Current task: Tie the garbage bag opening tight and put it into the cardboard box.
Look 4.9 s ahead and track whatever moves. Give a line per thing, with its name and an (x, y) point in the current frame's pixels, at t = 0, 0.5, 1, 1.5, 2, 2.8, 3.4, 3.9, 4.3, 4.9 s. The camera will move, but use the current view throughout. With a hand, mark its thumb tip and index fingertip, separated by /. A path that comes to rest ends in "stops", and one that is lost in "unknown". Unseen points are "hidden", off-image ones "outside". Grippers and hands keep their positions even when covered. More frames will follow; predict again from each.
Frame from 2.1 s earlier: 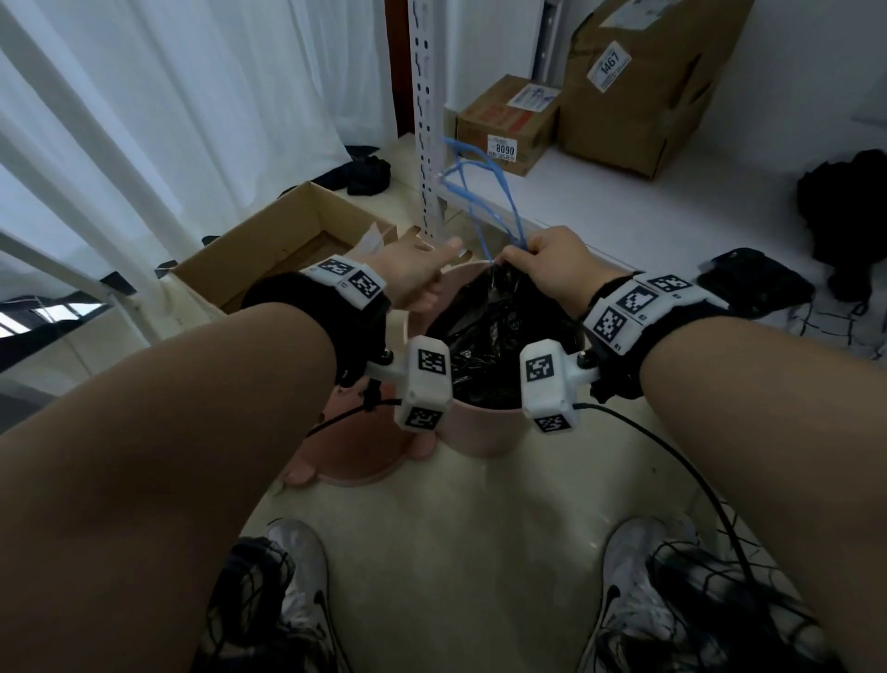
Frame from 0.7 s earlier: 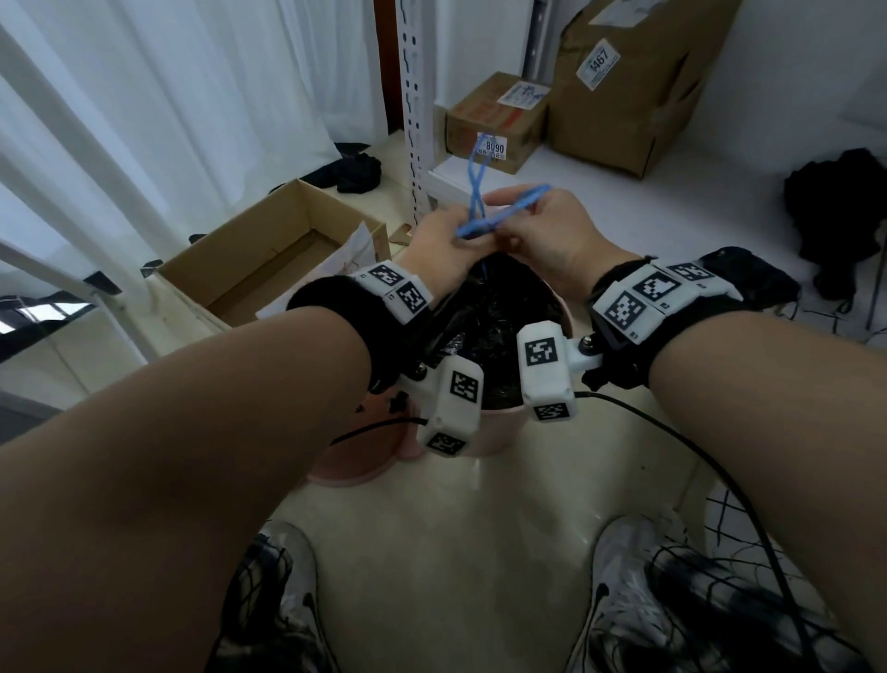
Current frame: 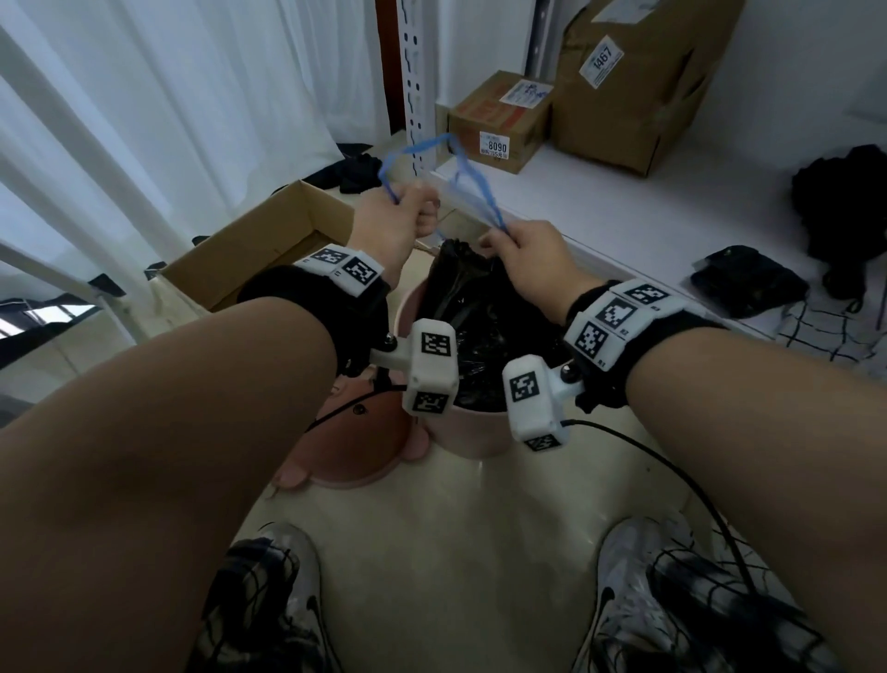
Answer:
full black garbage bag with blue drawstring: (481, 322) (489, 324) (494, 314) (499, 330) (512, 334) (504, 330) (490, 338) (486, 326) (492, 334) (495, 339)
left hand: (421, 188)/(437, 204) (494, 230)/(476, 215) (479, 189)/(479, 208) (505, 254)/(486, 241) (526, 277)/(529, 269) (468, 208)/(478, 238) (450, 216)/(446, 256) (497, 177)/(478, 224) (458, 203)/(420, 228) (460, 193)/(445, 207)
right hand: (488, 231)/(481, 249) (504, 217)/(491, 244) (490, 233)/(478, 225) (528, 221)/(523, 224) (545, 213)/(530, 213) (506, 252)/(508, 258) (514, 221)/(504, 242) (462, 232)/(464, 266) (495, 220)/(488, 262) (510, 230)/(495, 251)

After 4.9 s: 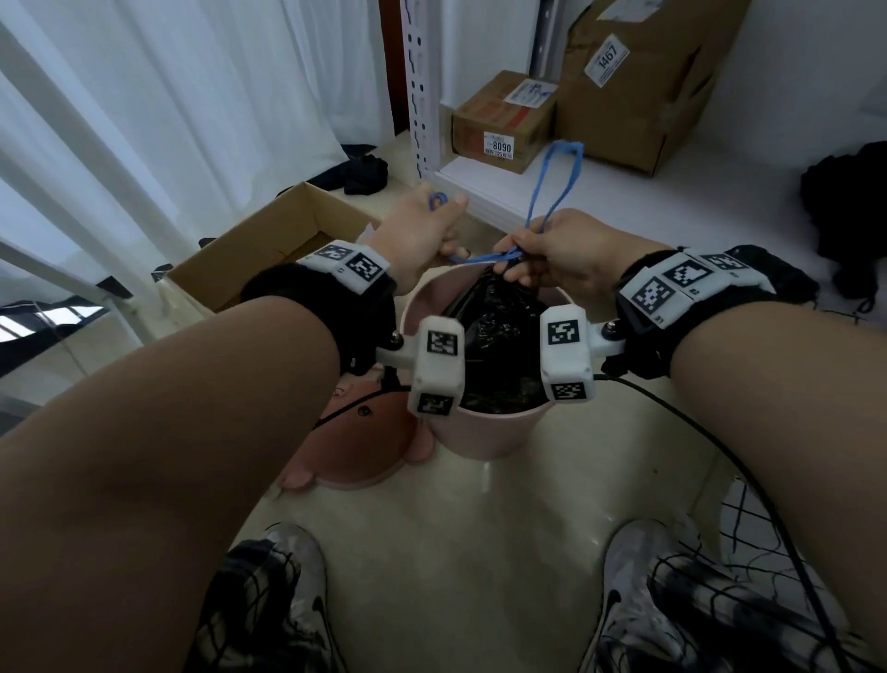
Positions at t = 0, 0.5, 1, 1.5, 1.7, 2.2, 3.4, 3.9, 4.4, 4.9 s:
full black garbage bag with blue drawstring: (499, 340) (502, 344) (500, 339) (498, 327) (504, 324) (504, 315) (494, 354) (488, 350) (492, 305) (491, 341)
left hand: (464, 193)/(449, 208) (498, 276)/(502, 267) (487, 259)/(491, 263) (494, 233)/(498, 239) (492, 198)/(496, 232) (449, 158)/(460, 203) (478, 357)/(473, 339) (478, 273)/(487, 288) (419, 212)/(440, 225) (448, 237)/(459, 249)
right hand: (514, 231)/(499, 252) (509, 239)/(497, 258) (502, 246)/(490, 255) (507, 221)/(511, 216) (505, 217)/(514, 217) (528, 190)/(528, 204) (505, 359)/(497, 345) (475, 291)/(483, 286) (526, 194)/(501, 188) (495, 249)/(484, 244)

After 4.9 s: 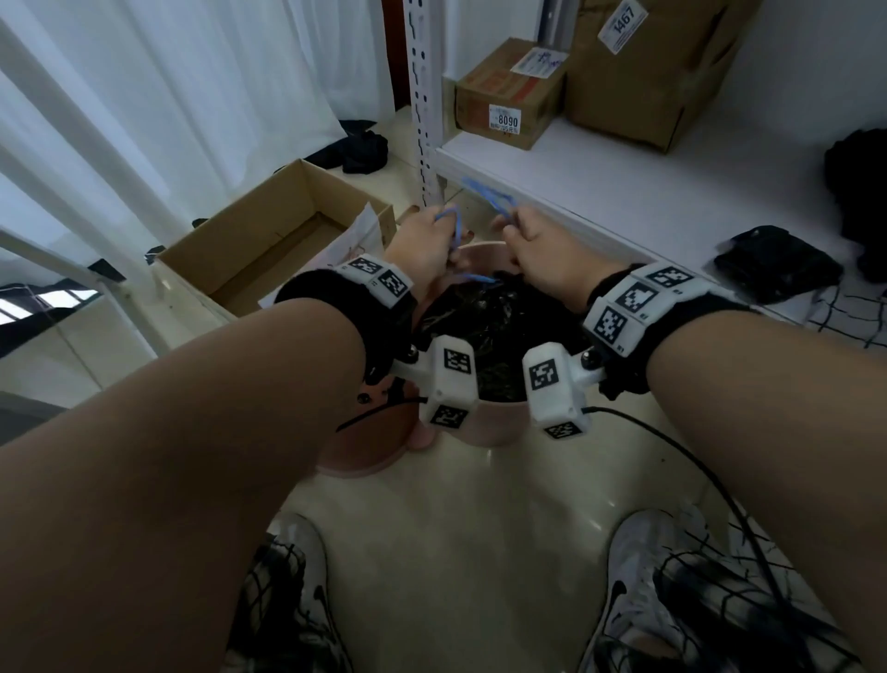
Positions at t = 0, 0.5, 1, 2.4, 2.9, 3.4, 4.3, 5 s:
full black garbage bag with blue drawstring: (496, 327) (501, 326) (488, 330) (483, 330) (486, 323) (494, 330) (501, 320) (505, 312)
left hand: (452, 216)/(464, 230) (484, 157)/(484, 174) (462, 183)/(455, 209) (447, 208)/(442, 218) (507, 209)/(470, 238) (471, 205)/(462, 233) (479, 222)/(489, 225) (504, 207)/(504, 213)
right hand: (502, 229)/(489, 224) (455, 255)/(498, 271) (481, 207)/(490, 240) (511, 203)/(488, 235) (491, 224)/(488, 228) (515, 220)/(504, 238) (501, 223)/(502, 224) (514, 207)/(519, 209)

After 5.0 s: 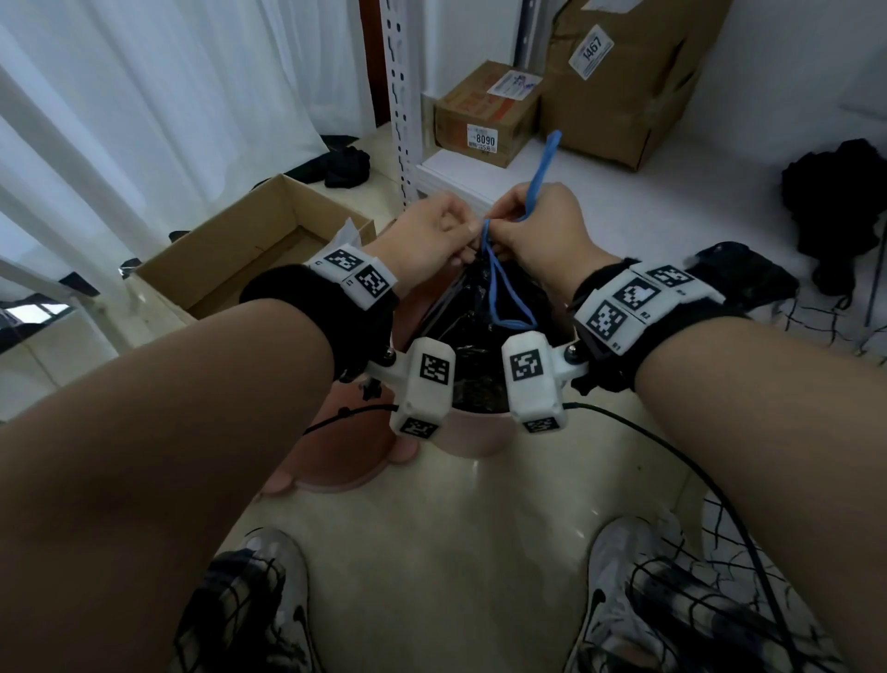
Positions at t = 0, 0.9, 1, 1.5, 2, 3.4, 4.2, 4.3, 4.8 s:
left hand: (479, 225)/(479, 231) (447, 228)/(453, 235) (454, 228)/(456, 235) (484, 213)/(476, 216) (453, 223)/(430, 241) (458, 249)/(458, 247) (470, 247)/(449, 252) (459, 264)/(437, 267) (466, 249)/(458, 273)
right hand: (490, 225)/(493, 227) (512, 207)/(522, 224) (503, 208)/(508, 229) (472, 251)/(475, 263) (479, 229)/(480, 253) (470, 235)/(458, 226) (489, 245)/(502, 241) (510, 261)/(521, 259) (525, 257)/(516, 267)

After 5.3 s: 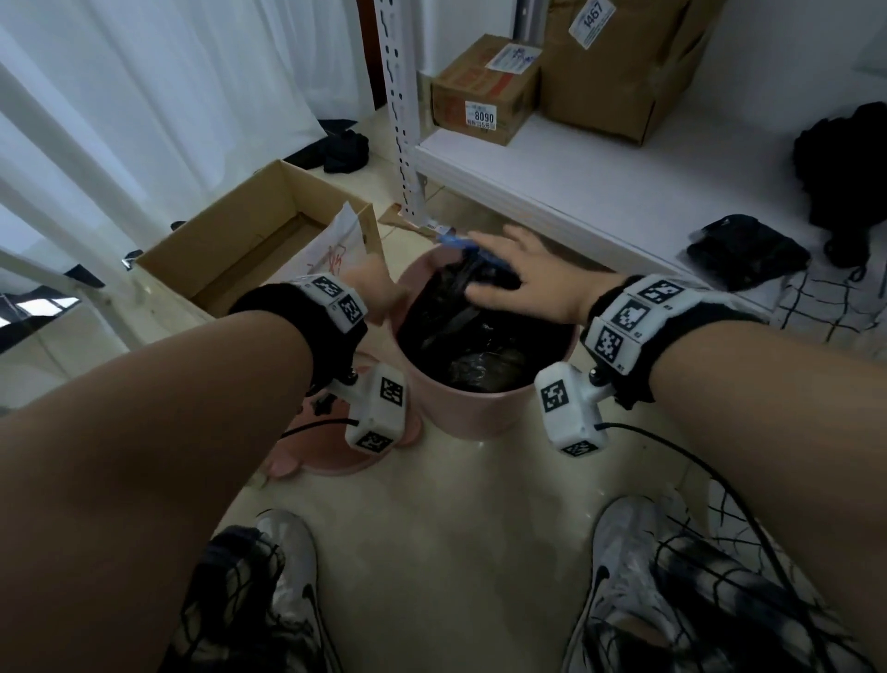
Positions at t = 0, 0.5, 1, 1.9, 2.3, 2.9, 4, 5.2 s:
full black garbage bag with blue drawstring: (478, 330) (482, 330) (501, 296) (498, 271) (487, 275) (442, 216) (239, 203) (233, 223)
pink plastic trash can: (478, 364) (478, 364) (490, 338) (491, 314) (475, 340) (482, 324) stops
left hand: (413, 287)/(387, 285) (397, 317)/(395, 318) (412, 300)/(400, 302) (424, 278)/(420, 292) (397, 300)/(395, 309) (413, 87)/outside (143, 126)/(134, 109) (344, 202)/(351, 175)
right hand: (469, 290)/(471, 237) (507, 318)/(496, 310) (537, 231)/(509, 219) (539, 194)/(510, 166) (540, 176)/(511, 139) (425, 34)/outside (281, 174)/(274, 111) (464, 248)/(463, 209)

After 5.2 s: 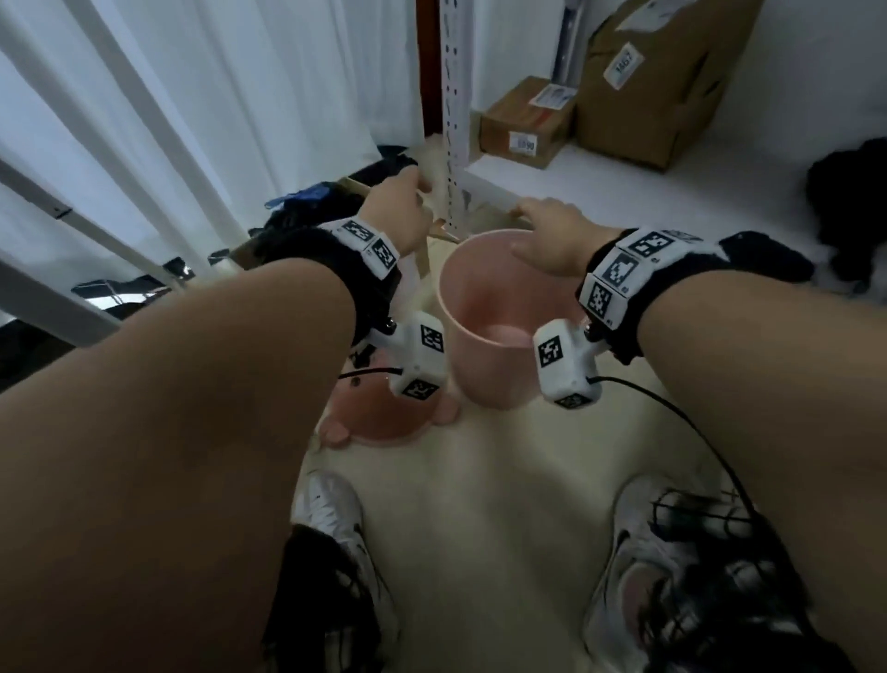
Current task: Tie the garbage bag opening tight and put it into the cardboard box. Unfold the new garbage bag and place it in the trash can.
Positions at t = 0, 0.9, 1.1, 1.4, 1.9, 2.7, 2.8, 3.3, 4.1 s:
new folded black garbage bag: (765, 255) (757, 254) (711, 261) (635, 227) (511, 165) (498, 191) (500, 194) (472, 185) (494, 176)
left hand: (420, 203)/(424, 184) (637, 242)/(645, 238) (629, 248)/(636, 245) (601, 207)/(587, 213) (501, 156)/(496, 196) (439, 172)/(448, 175) (437, 188)/(435, 194) (484, 161)/(488, 166) (463, 135)/(467, 141)
right hand: (509, 243)/(509, 213) (698, 293)/(721, 253) (723, 285)/(712, 277) (650, 234)/(650, 221) (530, 189)/(549, 175) (543, 158)/(544, 143) (573, 142)/(573, 139) (521, 131)/(534, 107) (612, 141)/(604, 95)

